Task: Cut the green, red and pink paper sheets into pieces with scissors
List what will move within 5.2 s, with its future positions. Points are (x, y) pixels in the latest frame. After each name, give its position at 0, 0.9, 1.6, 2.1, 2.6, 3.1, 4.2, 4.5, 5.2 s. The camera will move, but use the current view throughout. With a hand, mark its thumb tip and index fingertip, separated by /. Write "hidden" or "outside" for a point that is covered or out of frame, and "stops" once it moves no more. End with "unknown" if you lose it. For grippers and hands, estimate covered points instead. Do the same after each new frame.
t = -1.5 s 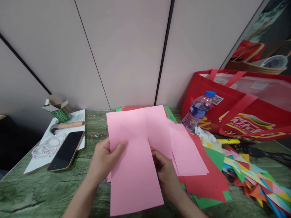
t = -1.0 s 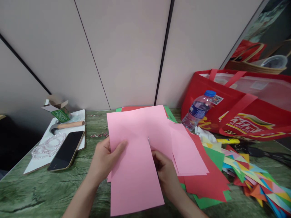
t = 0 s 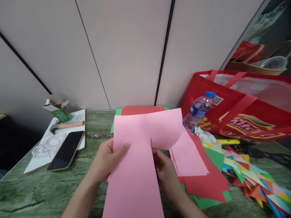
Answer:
pink paper sheet: (135, 159) (139, 153) (130, 151) (115, 127) (144, 134) (139, 137) (112, 120) (119, 121) (121, 122)
small black-handled scissors: (152, 151) (155, 150) (140, 176) (163, 150) (171, 148) (174, 146) (147, 169) stops
left hand: (130, 143)/(130, 145) (130, 144)/(124, 128) (119, 140)/(118, 141) (101, 133)/(103, 127) (118, 133)/(125, 130) (125, 141)/(126, 136) (116, 134)/(115, 131) (121, 138)/(120, 134) (122, 138)/(122, 135)
right hand: (146, 168)/(145, 157) (144, 166)/(145, 155) (136, 187)/(133, 178) (156, 147)/(155, 145) (161, 146)/(163, 142) (163, 145)/(168, 137) (136, 181)/(139, 169) (138, 174)/(139, 163) (138, 176)/(139, 163)

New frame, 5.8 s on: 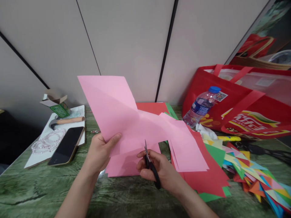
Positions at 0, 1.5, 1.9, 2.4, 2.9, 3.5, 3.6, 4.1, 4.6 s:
left hand: (123, 134)/(122, 130) (121, 134)/(121, 132) (121, 134)/(121, 131) (121, 134)/(122, 130) (121, 134)/(122, 130) (125, 137)/(126, 135) stops
right hand: (139, 174)/(139, 159) (137, 172)/(140, 161) (137, 171)/(140, 162) (139, 168)/(140, 163) (140, 166)/(140, 163) (138, 170)/(140, 159) (139, 171)/(140, 159) (138, 168)/(140, 159) (139, 165)/(140, 159)

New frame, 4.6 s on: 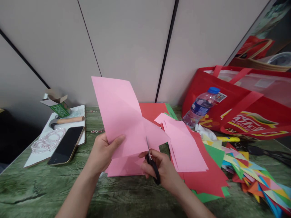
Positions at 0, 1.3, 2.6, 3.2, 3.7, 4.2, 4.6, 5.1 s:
pink paper sheet: (123, 119) (123, 120) (129, 125) (129, 126) (131, 127) (131, 130) (132, 126) (132, 127)
small black-handled scissors: (151, 160) (151, 160) (155, 158) (155, 158) (156, 157) (155, 157) (158, 161) (159, 161)
left hand: (125, 136)/(126, 135) (125, 137)/(125, 136) (131, 139)/(132, 141) (133, 139)/(133, 140) (133, 140)/(134, 142) (133, 141)/(134, 144) stops
right hand: (139, 165)/(140, 159) (140, 163)/(141, 160) (141, 160)/(146, 160) (141, 158)/(145, 160) (143, 160)/(146, 157) (142, 163)/(142, 151) (145, 163)/(146, 144) (144, 164)/(148, 138)

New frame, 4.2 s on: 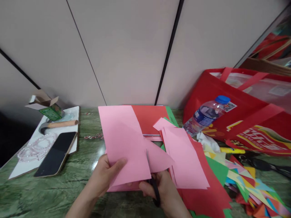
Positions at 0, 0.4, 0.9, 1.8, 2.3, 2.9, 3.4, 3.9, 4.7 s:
small black-handled scissors: (152, 180) (156, 187) (156, 187) (156, 184) (156, 183) (156, 185) (156, 184) (156, 184) (151, 186)
left hand: (128, 159)/(129, 160) (128, 163)/(128, 165) (129, 164)/(130, 165) (130, 166)/(130, 166) (129, 164)/(130, 166) (129, 165)/(130, 163) (129, 167)/(131, 165) (127, 165)/(129, 161) (121, 165)/(121, 159)
right hand: (136, 188)/(138, 170) (139, 191)/(143, 163) (139, 192)/(145, 155) (139, 188)/(139, 175) (140, 186)/(140, 182) (139, 190)/(143, 163) (139, 187)/(142, 169) (138, 189)/(143, 179) (146, 206)/(139, 160)

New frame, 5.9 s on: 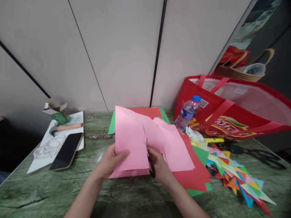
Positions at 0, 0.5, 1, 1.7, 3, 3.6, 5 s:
pink paper sheet: (132, 139) (132, 139) (132, 140) (132, 140) (131, 140) (126, 136) (122, 139)
small black-handled scissors: (150, 159) (150, 158) (151, 158) (151, 158) (151, 159) (151, 154) (154, 154)
left hand: (131, 151)/(131, 148) (132, 152)/(132, 149) (132, 152)/(133, 150) (133, 152)/(134, 150) (132, 153)/(134, 151) (126, 149)/(128, 145) (119, 141)/(119, 138)
right hand: (139, 162)/(137, 149) (140, 161)/(139, 149) (140, 161)/(139, 150) (141, 160)/(140, 151) (142, 157)/(140, 150) (142, 155)/(142, 153) (144, 156)/(144, 150)

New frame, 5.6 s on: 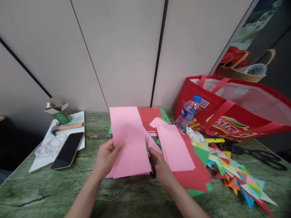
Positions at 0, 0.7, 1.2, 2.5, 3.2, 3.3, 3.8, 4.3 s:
pink paper sheet: (130, 142) (131, 143) (132, 144) (131, 144) (133, 145) (133, 146) (133, 146) (132, 148)
small black-handled scissors: (150, 158) (151, 160) (152, 159) (152, 159) (152, 159) (152, 159) (153, 159) (158, 151)
right hand: (139, 164)/(138, 154) (139, 163)/(138, 153) (140, 161)/(140, 154) (141, 163)/(140, 154) (141, 162)/(140, 154) (141, 162)/(141, 154) (141, 161)/(140, 152) (149, 151)/(151, 150)

